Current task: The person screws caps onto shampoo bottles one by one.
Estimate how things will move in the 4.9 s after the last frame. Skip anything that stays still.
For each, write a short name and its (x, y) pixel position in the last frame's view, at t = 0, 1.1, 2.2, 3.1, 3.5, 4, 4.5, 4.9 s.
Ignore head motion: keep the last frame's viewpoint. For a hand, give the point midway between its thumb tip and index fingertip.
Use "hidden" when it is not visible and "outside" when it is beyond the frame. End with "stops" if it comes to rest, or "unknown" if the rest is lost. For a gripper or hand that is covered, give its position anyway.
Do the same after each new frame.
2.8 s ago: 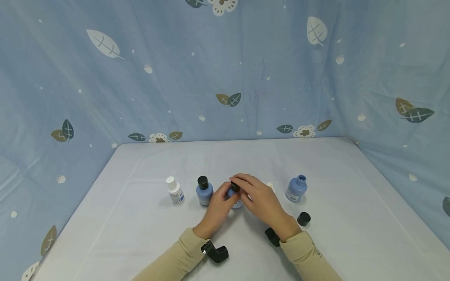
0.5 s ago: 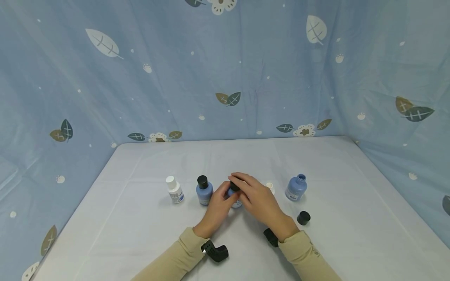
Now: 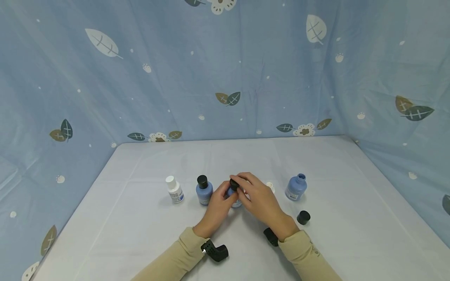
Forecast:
white bottle cap: hidden hidden hidden (273, 222) (273, 222) (271, 217) (276, 208) (280, 201)
left hand: (238, 189) (239, 189) (236, 183) (263, 186) (270, 182) (272, 187) stops
right hand: (233, 184) (233, 184) (243, 175) (270, 193) (272, 211) (271, 221) (274, 210) (278, 201)

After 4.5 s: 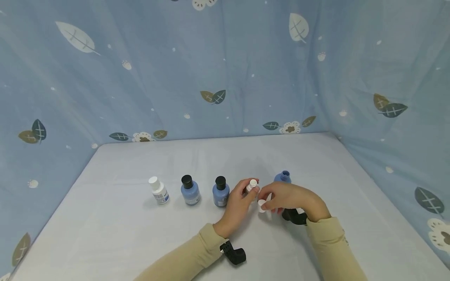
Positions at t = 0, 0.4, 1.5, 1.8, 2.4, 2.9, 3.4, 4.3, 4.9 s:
white bottle cap: (262, 205) (265, 199) (253, 181) stops
right hand: (260, 207) (263, 199) (252, 181) (252, 181) (251, 181) (251, 184) (248, 182) (254, 183) (253, 184)

